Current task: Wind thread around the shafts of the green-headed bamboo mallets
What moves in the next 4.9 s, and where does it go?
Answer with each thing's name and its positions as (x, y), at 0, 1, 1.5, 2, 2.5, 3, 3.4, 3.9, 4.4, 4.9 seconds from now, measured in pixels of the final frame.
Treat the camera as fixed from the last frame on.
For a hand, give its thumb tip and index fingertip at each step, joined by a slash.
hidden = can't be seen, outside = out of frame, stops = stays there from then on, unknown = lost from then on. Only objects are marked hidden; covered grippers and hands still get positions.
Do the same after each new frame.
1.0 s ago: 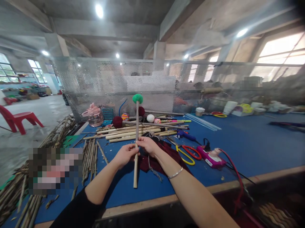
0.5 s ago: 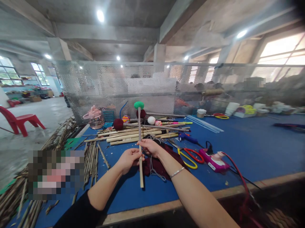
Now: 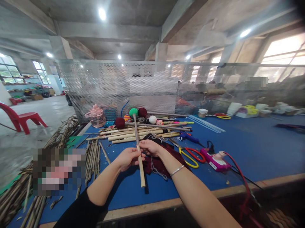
green-headed bamboo mallet: (138, 145) (138, 147) (135, 147) (131, 144) (131, 144) (135, 146) (137, 147) (140, 149) (138, 150) (137, 150)
grey thread: (153, 167) (153, 168) (154, 168) (152, 143) stops
left hand: (144, 152)/(143, 152) (144, 153)/(144, 154) (141, 150)/(140, 153) (135, 146)/(135, 150) (134, 147)/(134, 152) (140, 146)/(135, 140) (142, 152)/(137, 151) (143, 155)/(141, 156) (145, 157)/(144, 158) (143, 157)/(142, 156)
right hand: (138, 144)/(139, 148) (137, 146)/(137, 148) (137, 146)/(138, 148) (155, 130)/(157, 127) (133, 146)/(135, 146) (136, 145)/(139, 149) (135, 146)/(137, 149) (137, 147)/(138, 150) (135, 149)/(137, 152) (136, 148)/(139, 150)

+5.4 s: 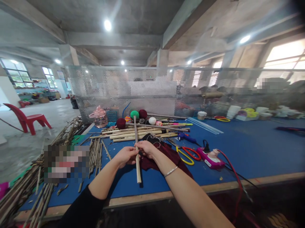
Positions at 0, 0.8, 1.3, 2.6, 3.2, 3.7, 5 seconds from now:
left hand: (141, 151)/(139, 153) (141, 151)/(139, 154) (141, 152)/(139, 154) (143, 155)/(140, 156) (143, 154)/(140, 155) (142, 154)/(140, 155) (136, 146)/(136, 144)

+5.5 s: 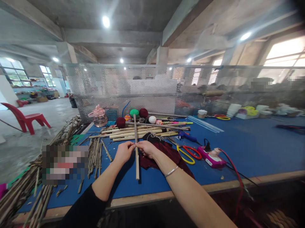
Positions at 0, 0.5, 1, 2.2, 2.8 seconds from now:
left hand: (136, 145)/(136, 147) (141, 148)/(137, 142) stops

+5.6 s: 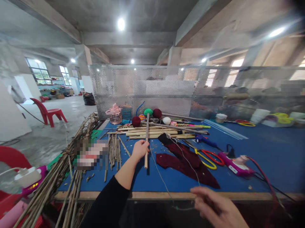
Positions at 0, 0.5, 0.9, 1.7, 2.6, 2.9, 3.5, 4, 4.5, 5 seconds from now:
green-headed bamboo mallet: (147, 137) (147, 137) (147, 138) (148, 138) (148, 139) (150, 139) (152, 139) (153, 140) (155, 141) (156, 141)
grey thread: (179, 208) (177, 200) (179, 203) (190, 210) (162, 179) (166, 179) (170, 182) (171, 183) (170, 181) (171, 176)
left hand: (148, 144)/(149, 146) (148, 144)/(149, 146) (148, 144)/(148, 147) (148, 144)/(148, 147) (149, 144)/(150, 147) (150, 143)/(151, 148) (154, 141)/(152, 145) (158, 145)/(157, 148) (162, 148)/(157, 151) (162, 147)/(157, 151)
right hand: (196, 201)/(190, 194) (175, 147)/(178, 147) (176, 139)/(177, 144) (220, 148)/(242, 141) (150, 138)/(152, 142) (149, 141)/(149, 143) (153, 140)/(156, 141) (153, 141)/(156, 143) (152, 143)/(155, 146) (152, 142)/(157, 145)

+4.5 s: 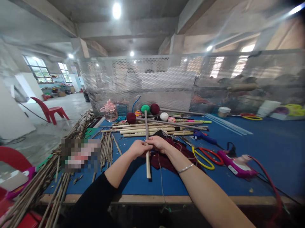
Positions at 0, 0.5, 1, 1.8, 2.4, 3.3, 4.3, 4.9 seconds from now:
green-headed bamboo mallet: (147, 139) (148, 140) (149, 138) (151, 137) (151, 137) (151, 135) stops
grey thread: (162, 181) (162, 177) (162, 176) (165, 178) (164, 177) (166, 179) (166, 173) (169, 176)
left hand: (154, 146)/(150, 150) (153, 146)/(149, 149) (153, 147)/(150, 147) (154, 145)/(154, 144) stops
right hand: (144, 141)/(148, 144) (145, 140)/(150, 143) (145, 139)/(148, 142) (149, 136)/(151, 139) (149, 137)/(152, 138) (149, 137)/(151, 138) (152, 134)/(151, 136) (150, 136)/(151, 137)

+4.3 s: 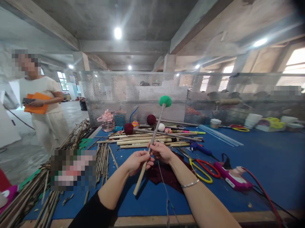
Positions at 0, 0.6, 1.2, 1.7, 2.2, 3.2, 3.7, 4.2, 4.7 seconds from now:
green-headed bamboo mallet: (152, 146) (151, 148) (149, 147) (150, 148) (150, 148) (149, 146) (149, 149) (149, 149) (149, 151)
grey thread: (166, 189) (169, 192) (167, 190) (167, 190) (166, 187) (166, 185) (166, 183) stops
left hand: (152, 155)/(152, 156) (152, 158)/(150, 156) (138, 144)/(138, 147) (153, 160)/(153, 160) (152, 159)/(150, 160) (152, 159)/(150, 159) (152, 158)/(149, 159) (152, 160)/(149, 160) (153, 156)/(151, 159)
right hand: (150, 146)/(149, 148) (148, 148)/(149, 149) (146, 149)/(148, 149) (148, 149)/(149, 149) (146, 150)/(148, 150) (148, 150)/(148, 150) (146, 152)/(147, 150) (146, 152)/(147, 151) (147, 149)/(148, 152)

